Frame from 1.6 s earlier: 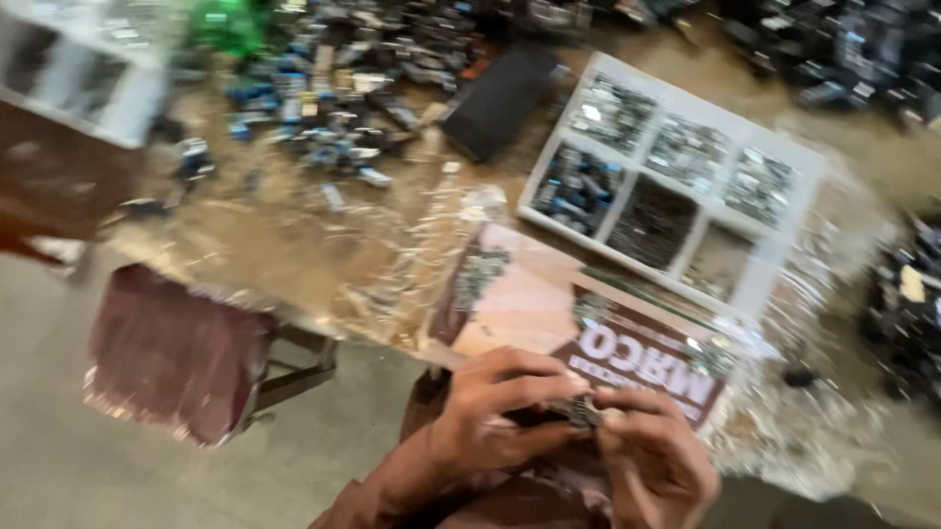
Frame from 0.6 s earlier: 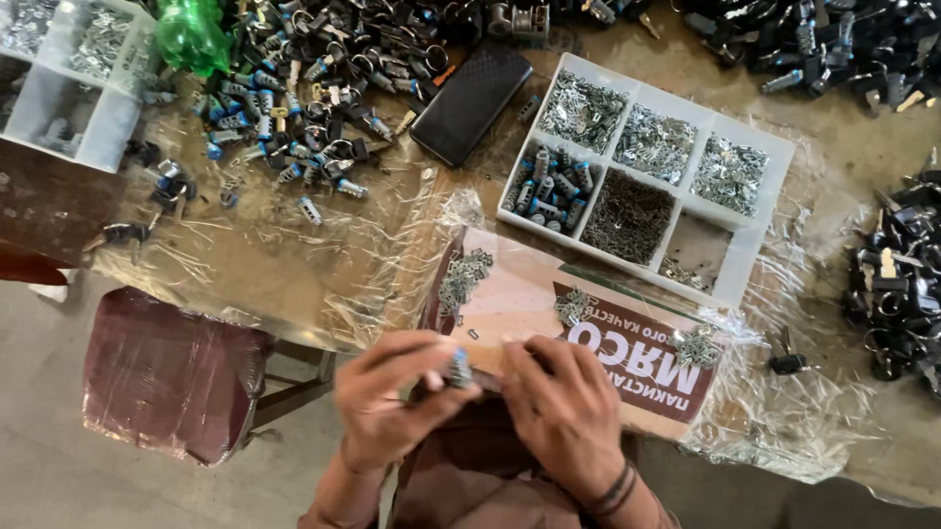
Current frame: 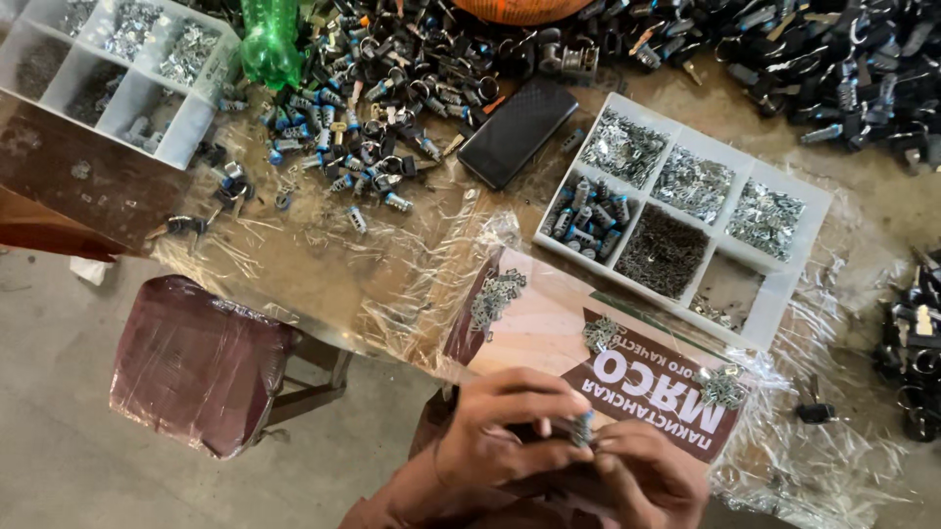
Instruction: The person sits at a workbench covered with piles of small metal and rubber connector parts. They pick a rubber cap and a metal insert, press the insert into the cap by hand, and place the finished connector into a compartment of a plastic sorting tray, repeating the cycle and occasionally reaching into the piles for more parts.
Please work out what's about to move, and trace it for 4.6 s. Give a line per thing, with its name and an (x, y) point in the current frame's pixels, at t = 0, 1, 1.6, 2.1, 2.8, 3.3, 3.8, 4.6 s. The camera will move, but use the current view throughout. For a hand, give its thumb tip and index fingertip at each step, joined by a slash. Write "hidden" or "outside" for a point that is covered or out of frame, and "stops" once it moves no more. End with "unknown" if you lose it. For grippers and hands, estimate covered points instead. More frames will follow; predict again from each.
metal lock cylinder with blue cap: (579, 429) (569, 437) (582, 437) (583, 415) (594, 453) (584, 440) hidden hidden
black-headed keys on a ring: (816, 411) (816, 411) (816, 411) (761, 479) (631, 457) (629, 446) hidden hidden
left hand: (578, 456)/(579, 404) (569, 458)/(572, 411) (560, 442)/(585, 426) (573, 423)/(590, 405) (583, 451)/(599, 435) (588, 457)/(592, 428) (524, 334)/(521, 313) (601, 315)/(596, 303)
right hand: (603, 459)/(606, 450) (578, 458)/(580, 445) (676, 435)/(693, 425) (728, 480)/(750, 465) (610, 470)/(616, 446) (607, 459)/(614, 440) (779, 311)/(831, 248) (600, 325)/(608, 296)

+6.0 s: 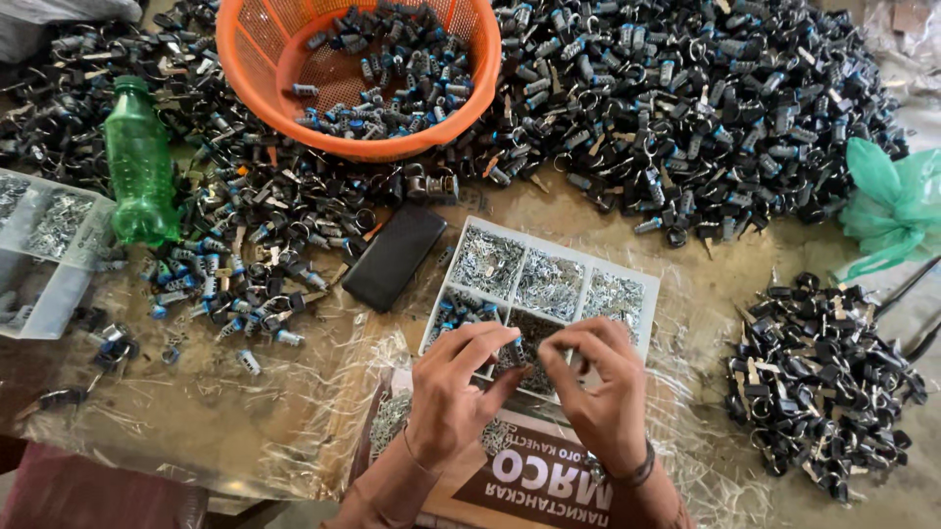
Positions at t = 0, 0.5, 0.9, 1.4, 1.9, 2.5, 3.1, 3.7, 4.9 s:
left hand: (518, 373)/(511, 331) (520, 374)/(516, 336) (524, 370)/(524, 343) (537, 370)/(528, 333) (533, 375)/(520, 343) (535, 379)/(531, 354) (539, 373)/(526, 341) (539, 370)/(524, 337) (532, 366)/(530, 341)
right hand: (546, 353)/(549, 347) (536, 368)/(537, 363) (536, 370)/(535, 360) (568, 345)/(563, 338) (546, 362)/(542, 357) (541, 373)/(543, 363) (542, 334)/(542, 320) (548, 326)/(551, 317) (551, 335)/(558, 322)

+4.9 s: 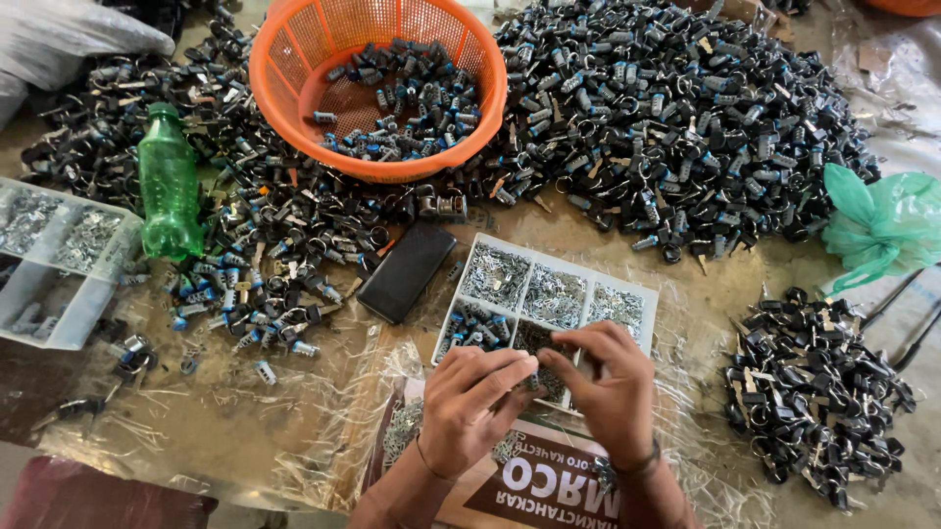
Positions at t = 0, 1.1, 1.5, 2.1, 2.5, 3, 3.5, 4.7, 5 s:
left hand: (531, 388)/(529, 362) (529, 375)/(520, 339) (532, 373)/(518, 339) (536, 376)/(522, 341) stops
right hand: (548, 358)/(555, 345) (546, 346)/(546, 344) (538, 354)/(533, 353) (540, 352)/(541, 361) (538, 358)/(541, 356) (536, 364)/(540, 361) (543, 358)/(540, 353) (550, 363)/(551, 357) (543, 375)/(540, 367)

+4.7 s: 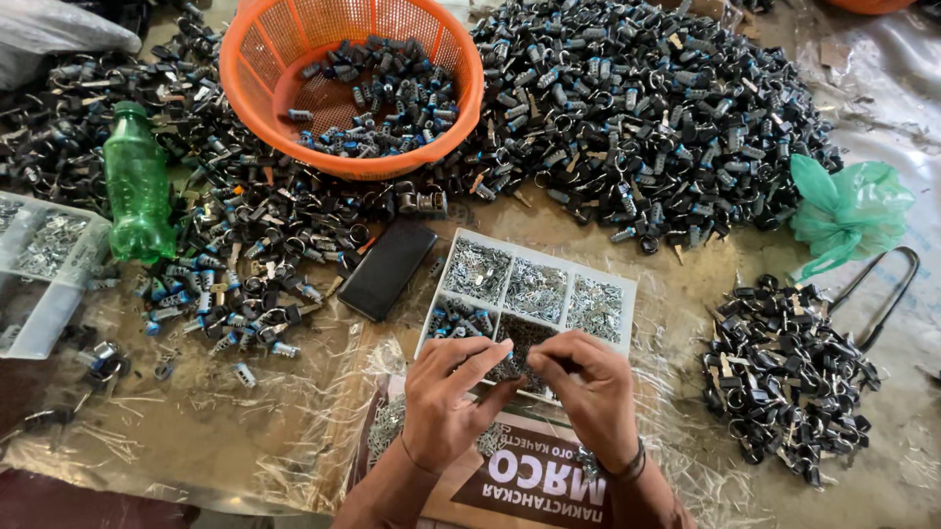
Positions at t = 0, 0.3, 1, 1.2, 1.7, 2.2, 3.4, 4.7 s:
metal lock cylinder with blue cap: (506, 366) (506, 370) (512, 374) (507, 376) (496, 382) (489, 373) (424, 394) (520, 526)
black-headed keys on a ring: hidden hidden hidden hidden (744, 293) (742, 305) (637, 413) (661, 431)
left hand: (514, 380)/(506, 342) (514, 380)/(506, 343) (520, 387)/(509, 352) (513, 392)/(501, 355) (502, 393)/(489, 360) (496, 385)/(485, 353) (438, 411)/(415, 379) outside/(522, 500)
right hand: (533, 360)/(534, 354) (526, 372)/(523, 364) (541, 374)/(545, 360) (617, 351)/(635, 332) (731, 293)/(744, 279) (735, 312)/(731, 303) (614, 415)/(623, 394) outside

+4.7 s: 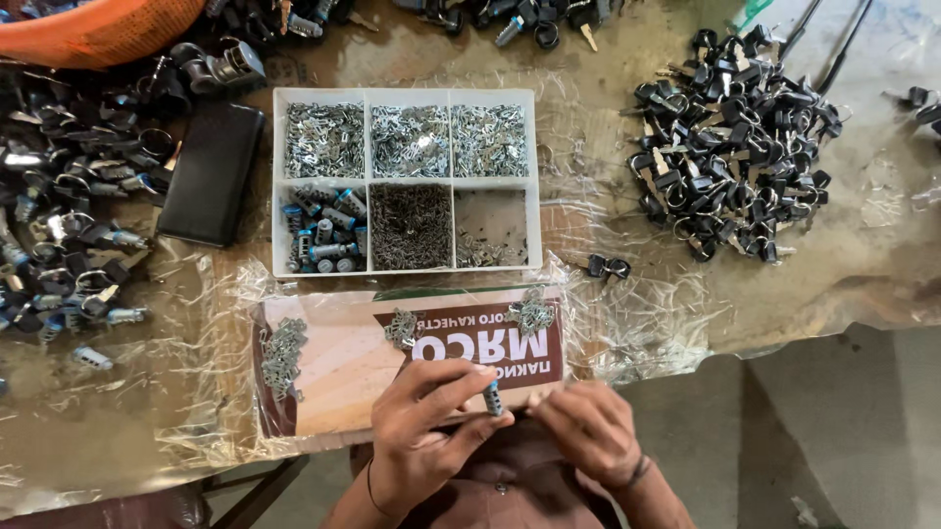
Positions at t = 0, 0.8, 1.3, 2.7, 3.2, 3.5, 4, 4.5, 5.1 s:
metal lock cylinder with blue cap: (493, 397) (518, 419) (505, 417) (490, 410) (495, 410) (497, 405) (441, 397) (483, 409) (493, 417)
left hand: (506, 417)/(487, 375) (521, 438)/(512, 395) (505, 439)/(493, 399) (500, 436)/(483, 388) (503, 432)/(489, 385) (495, 426)/(487, 386) (455, 416)/(428, 379) (491, 435)/(474, 391) (501, 439)/(485, 393)
right hand: (539, 419)/(540, 393) (536, 403)/(545, 401) (514, 407)/(514, 381) (519, 403)/(533, 393) (513, 404)/(511, 395) (517, 398)/(524, 377) (459, 347)/(467, 299) (521, 432)/(517, 414) (506, 418)/(515, 407)

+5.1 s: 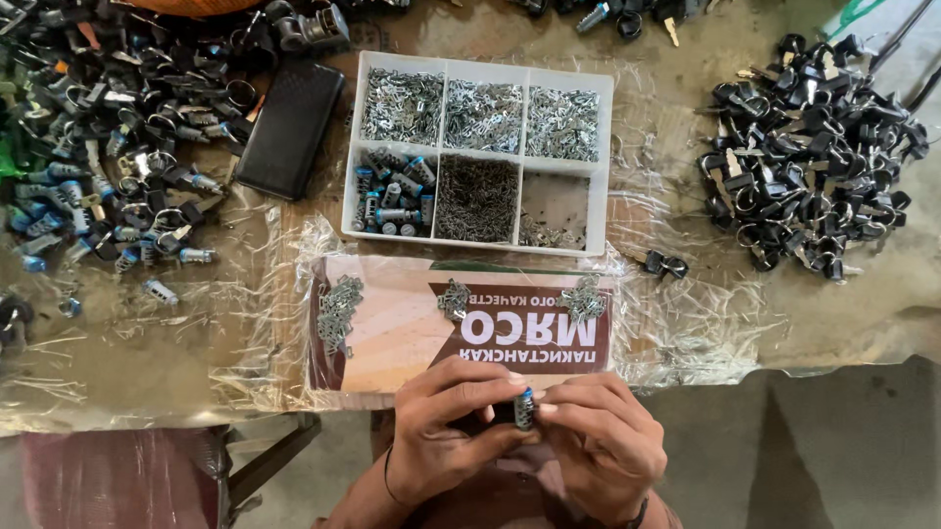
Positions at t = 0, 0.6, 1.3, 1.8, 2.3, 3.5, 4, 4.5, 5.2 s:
metal lock cylinder with blue cap: (523, 408) (525, 410) (542, 408) (534, 400) (525, 397) (511, 411) (525, 401) (338, 398) (512, 407)
left hand: (528, 431)/(519, 384) (522, 427)/(519, 386) (543, 428)/(538, 388) (532, 420)/(526, 380) (533, 427)/(513, 371) (514, 441)/(509, 420) (515, 422)/(513, 384) (364, 410)/(319, 382) (515, 432)/(507, 387)
right hand: (534, 412)/(548, 402) (529, 414)/(542, 407) (555, 411)/(561, 388) (547, 402)/(554, 393) (542, 401)/(536, 369) (523, 422)/(510, 395) (540, 407)/(533, 371) (424, 386)/(415, 332) (555, 403)/(564, 396)

